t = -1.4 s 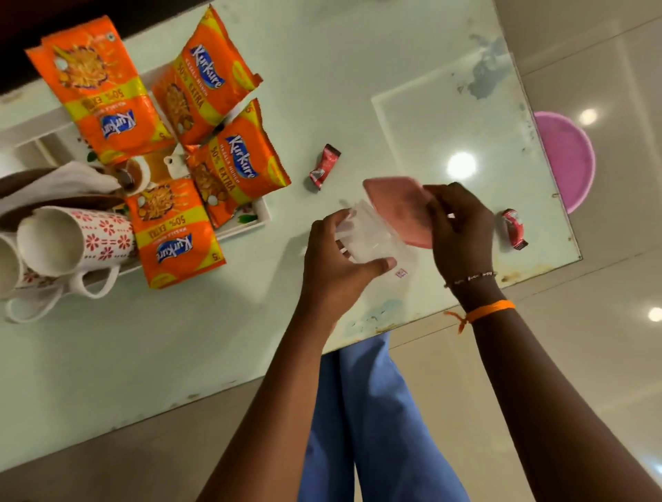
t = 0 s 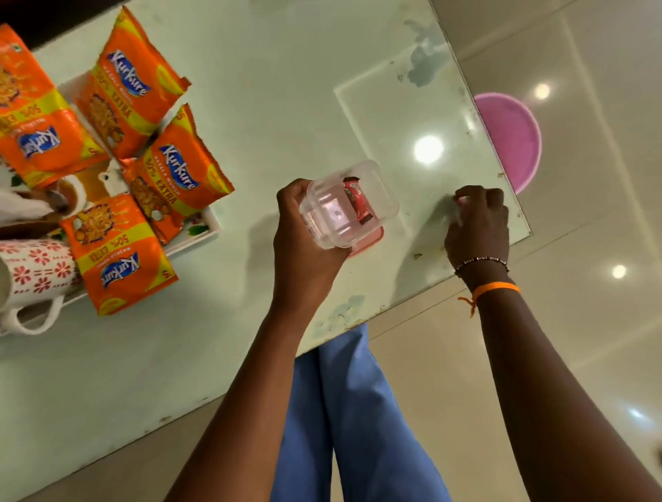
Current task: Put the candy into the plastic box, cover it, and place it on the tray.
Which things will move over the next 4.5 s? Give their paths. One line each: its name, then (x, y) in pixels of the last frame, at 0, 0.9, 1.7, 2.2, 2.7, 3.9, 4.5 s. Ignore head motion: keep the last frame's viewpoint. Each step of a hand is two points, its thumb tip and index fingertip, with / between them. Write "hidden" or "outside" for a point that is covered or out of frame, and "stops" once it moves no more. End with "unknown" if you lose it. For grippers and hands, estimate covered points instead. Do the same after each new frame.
clear plastic box: (349, 205) (308, 109) (295, 151) (270, 250) (190, 274) outside outside
pink plastic lid: (364, 238) (364, 238) (364, 238) (346, 200) (306, 180) (96, 310) (4, 206)
red wrapped candy: (358, 200) (319, 106) (308, 135) (283, 240) (224, 259) hidden hidden
red wrapped candy: (459, 205) (303, 81) (272, 191) (254, 258) (159, 302) hidden hidden
blue and brown wrapped candy: hidden outside (300, 163) (268, 250) (207, 266) hidden hidden
left hand: (372, 241)/(316, 187) (338, 138)/(269, 91) (332, 169)/(269, 130) (296, 282)/(232, 237) (203, 322)/(164, 259) outside outside
right hand: (465, 221)/(462, 195) (341, 40)/outside (302, 134)/(302, 103) (320, 229)/(334, 177) (282, 219)/(301, 193) outside outside

